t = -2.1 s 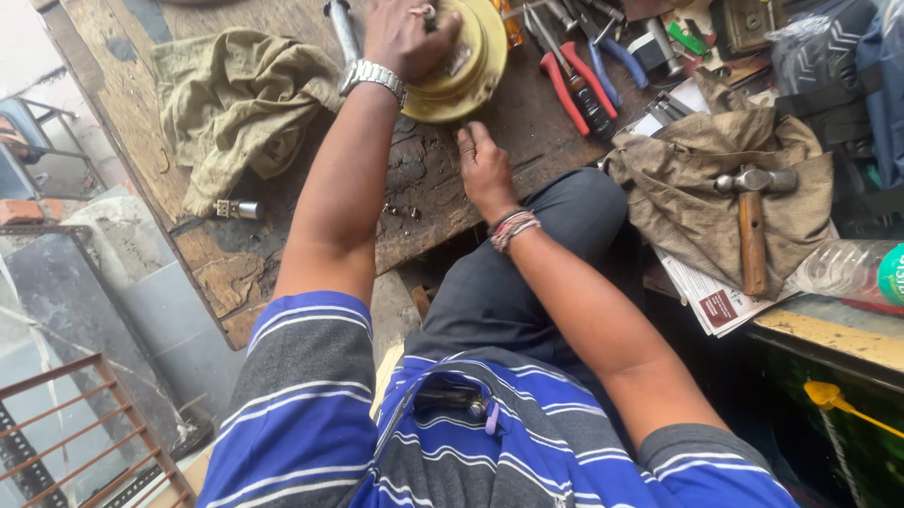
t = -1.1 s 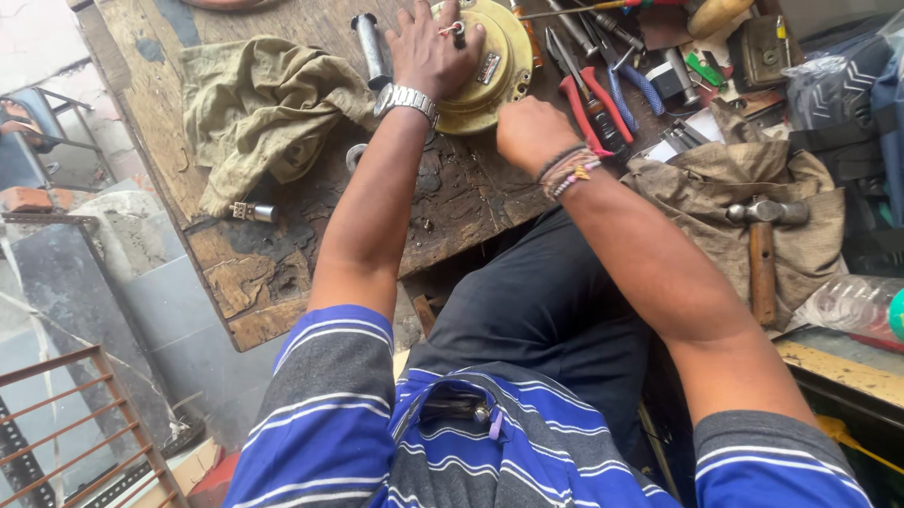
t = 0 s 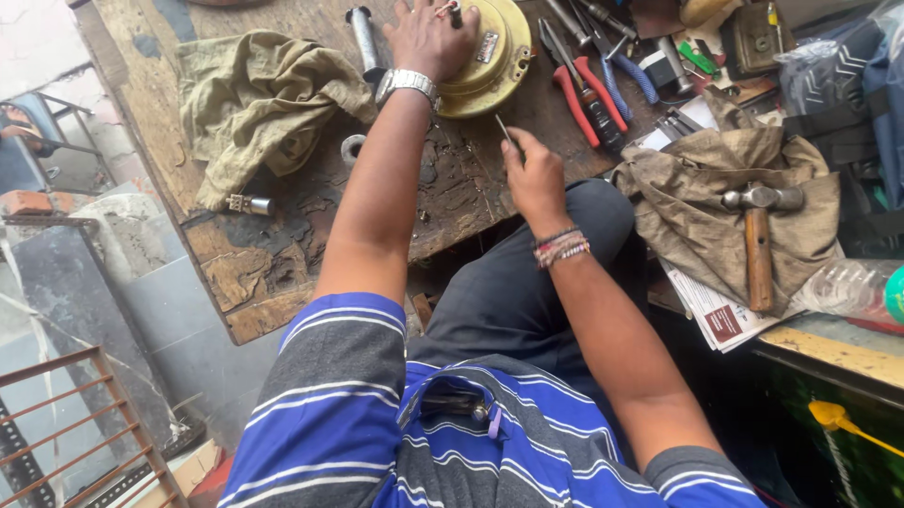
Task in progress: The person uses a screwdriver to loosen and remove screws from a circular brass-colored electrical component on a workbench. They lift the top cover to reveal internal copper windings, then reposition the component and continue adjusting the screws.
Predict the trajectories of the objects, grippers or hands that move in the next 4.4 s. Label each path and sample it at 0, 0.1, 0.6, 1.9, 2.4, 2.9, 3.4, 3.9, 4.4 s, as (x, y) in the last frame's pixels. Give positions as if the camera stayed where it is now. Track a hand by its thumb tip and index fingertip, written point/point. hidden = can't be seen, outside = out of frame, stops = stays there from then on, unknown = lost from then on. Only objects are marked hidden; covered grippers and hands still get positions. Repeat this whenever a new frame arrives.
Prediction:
round brass-colored fan motor: (469, 54) (469, 49) (471, 50) (473, 50) (472, 59) (469, 53) (487, 77) (485, 76) (476, 87)
small green screwdriver: (510, 138) (518, 134) (513, 134) hidden (501, 145) (488, 211) (528, 164) (526, 155) hidden
left hand: (467, 12)/(448, 6) (472, 8)/outside (472, 7)/outside (471, 8)/outside (467, 16)/outside (467, 13)/(442, 3) (510, 44)/outside (495, 45)/(471, 14) (491, 58)/(471, 18)
right hand: (503, 141)/(506, 130) (508, 133)/(510, 123) (506, 134)/(508, 124) (485, 106)/(475, 122) (495, 137)/(487, 141) (495, 212)/(484, 214) (519, 163)/(526, 154) (519, 156)/(524, 146) (492, 159)/(496, 160)

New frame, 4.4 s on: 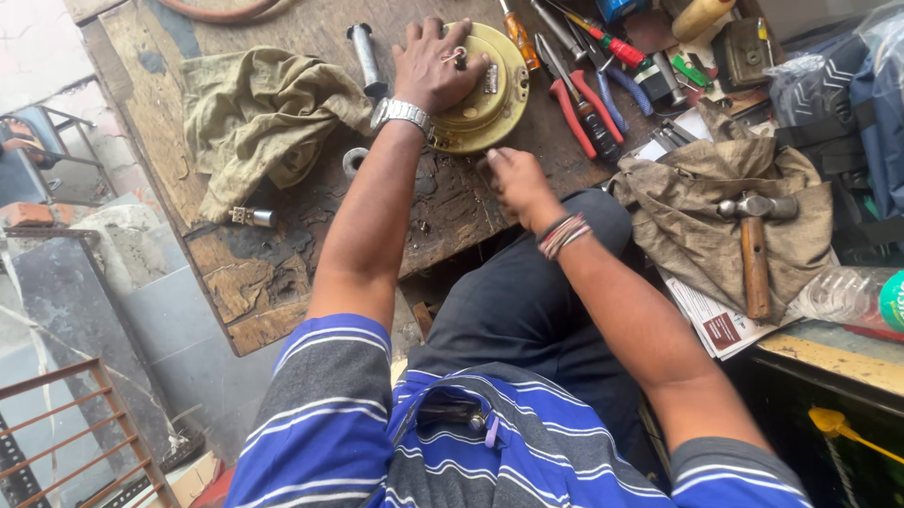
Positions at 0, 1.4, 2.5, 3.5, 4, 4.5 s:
round brass-colored fan motor: (469, 87) (470, 94) (474, 93) (481, 87) (500, 82) (508, 90)
small green screwdriver: hidden (528, 156) hidden hidden (531, 180) (531, 180)
left hand: (483, 59)/(463, 20) (496, 81)/(469, 12) (489, 53)/(482, 43) (418, 95)/(422, 87) (512, 110)/(487, 24) (522, 125)/(502, 11)
right hand: (486, 158)/(490, 159) (530, 152)/(543, 131) (508, 132)/(531, 105) (471, 112)/(492, 60) (540, 69)/(527, 65) (553, 67)/(545, 60)

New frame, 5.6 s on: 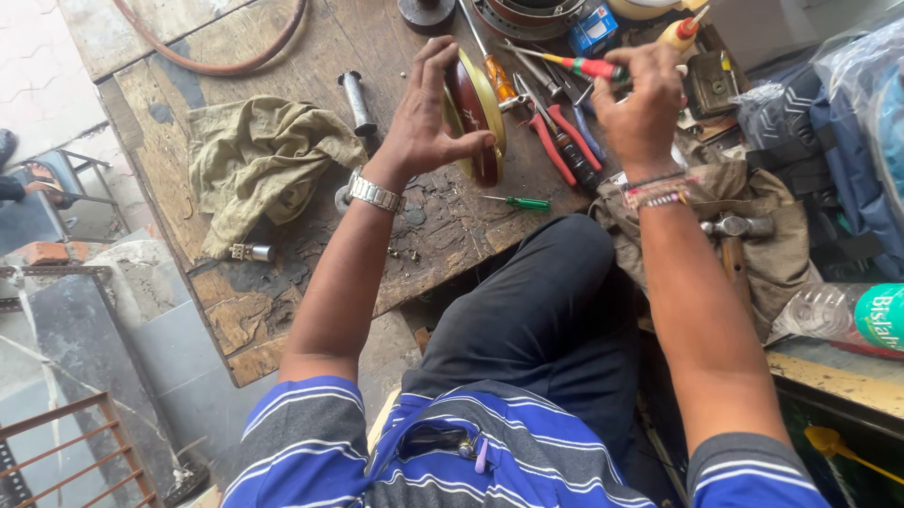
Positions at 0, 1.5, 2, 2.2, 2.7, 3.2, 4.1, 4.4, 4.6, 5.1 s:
round brass-colored fan motor: (475, 117) (462, 113) (462, 111) (460, 108) (441, 100) (454, 117) (456, 123) (444, 140) (440, 161) (474, 148)
long red-handled screwdriver: (562, 61) (559, 162) (544, 163) (515, 176) (493, 173) (519, 189) (517, 173) (497, 194) (509, 237) (561, 233)
left hand: (492, 146)/(454, 46) (464, 92)/(446, 33) (463, 92)/(448, 33) (460, 83)/(443, 27) (414, 59)/(410, 20) (443, 47)/(443, 50) (435, 56)/(444, 60) (410, 89)/(422, 91) (402, 139)/(410, 132) (495, 147)/(464, 81)
right hand: (599, 77)/(610, 59) (606, 189)/(647, 168) (589, 198)/(614, 194) (544, 222)/(567, 232) (522, 229)/(534, 236) (543, 247)/(542, 206) (540, 211)/(533, 164) (532, 248)/(522, 200) (533, 271)/(528, 238) (593, 259)/(579, 236)

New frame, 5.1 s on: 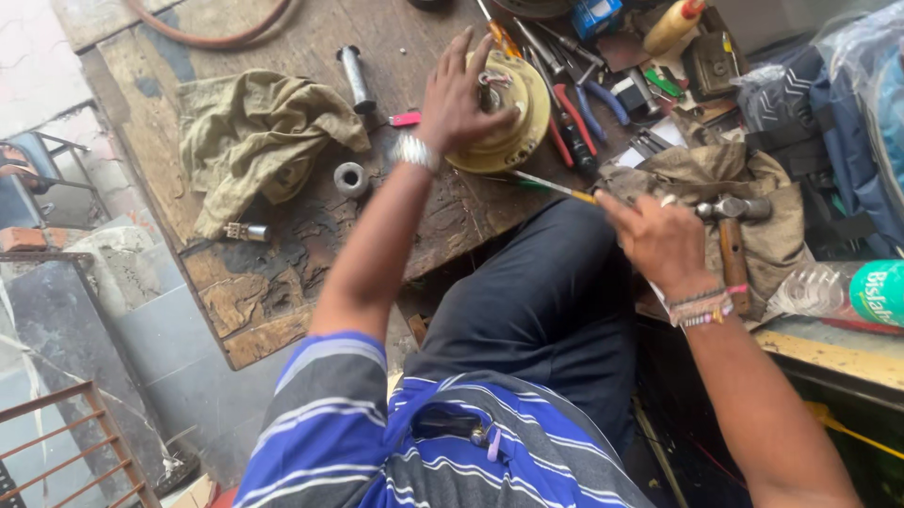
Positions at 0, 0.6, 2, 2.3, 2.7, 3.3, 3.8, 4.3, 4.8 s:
long red-handled screwdriver: (582, 196) (578, 202) (593, 165) (591, 192) (576, 221) (603, 217) (593, 230) (604, 226) (661, 142)
left hand: (515, 110)/(485, 40) (495, 86)/(488, 45) (499, 96)/(504, 65) (499, 89)/(497, 59) (496, 81)/(482, 55) (495, 80)/(482, 57) (497, 84)/(484, 58) (499, 87)/(485, 59) (509, 72)/(472, 45)
right hand: (613, 221)/(599, 199) (587, 224)/(586, 199) (623, 181)/(602, 168) (626, 227)/(607, 201) (589, 258)/(584, 239) (605, 251)/(604, 221) (597, 266)/(593, 237) (617, 261)/(615, 231) (596, 179)/(607, 160)

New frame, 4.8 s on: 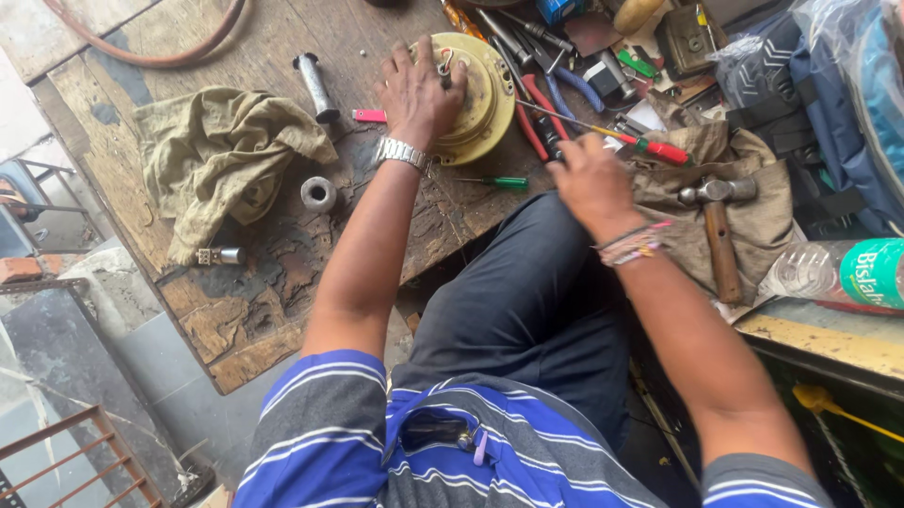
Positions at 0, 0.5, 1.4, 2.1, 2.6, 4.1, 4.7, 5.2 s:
black-handled screwdriver: (545, 127) (584, 151) (521, 250) (517, 251) (509, 249) (518, 231) (510, 234) (489, 246)
left hand: (460, 65)/(421, 39) (459, 69)/(429, 46) (453, 74)/(438, 48) (451, 72)/(436, 44) (452, 73)/(437, 44) (455, 71)/(439, 42) (454, 71)/(437, 43) (468, 82)/(428, 34)
right hand: (559, 167)/(568, 147) (597, 184)/(606, 146) (528, 269)/(538, 238) (519, 267)/(534, 234) (510, 260)/(527, 230) (523, 233)/(527, 212) (517, 237)/(518, 206) (538, 262)/(563, 223)

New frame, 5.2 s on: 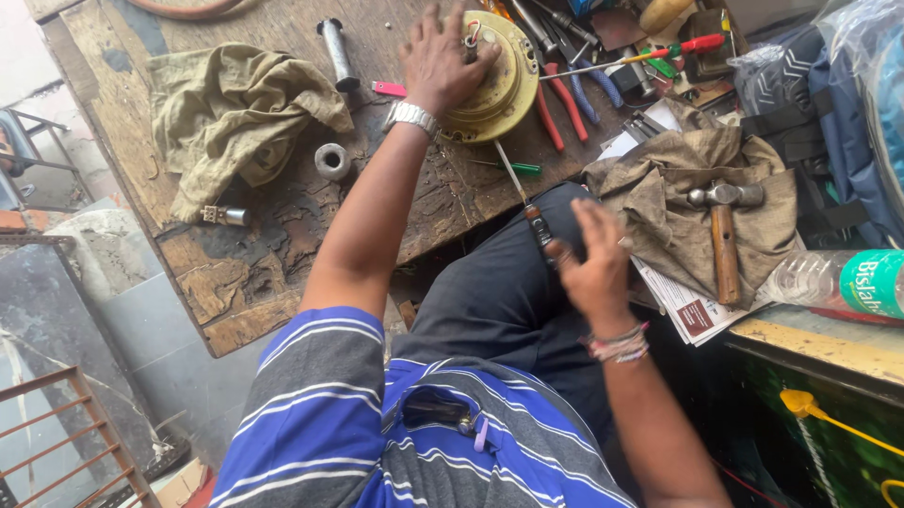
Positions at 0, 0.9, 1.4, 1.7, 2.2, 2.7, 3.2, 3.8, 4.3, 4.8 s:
round brass-colored fan motor: (479, 78) (480, 73) (471, 77) (470, 77) (459, 66) (466, 70) (467, 63) (465, 66) (463, 63) (461, 57)
long red-handled screwdriver: (637, 58) (628, 154) (621, 171) (617, 171) (616, 182) (634, 124) (630, 100) (625, 131) (614, 125) (615, 108)
black-handled screwdriver: (531, 212) (531, 212) (473, 207) (432, 201) (375, 192) (328, 185) stops
left hand: (493, 54)/(457, 1) (490, 55)/(454, 12) (456, 120)/(427, 119) (473, 133)/(392, 98) (459, 120)/(389, 73) (447, 124)/(393, 50) (455, 113)/(395, 37) (451, 118)/(392, 43) (452, 113)/(388, 36) (451, 111)/(387, 30)
right hand: (549, 237)/(576, 200) (580, 131)/(562, 113) (566, 145)/(554, 130) (553, 151)/(546, 145) (573, 160)/(561, 145) (573, 107)/(568, 98) (573, 100)/(565, 87) (566, 123)/(560, 110) (563, 120)/(554, 106) (559, 114)/(542, 101)

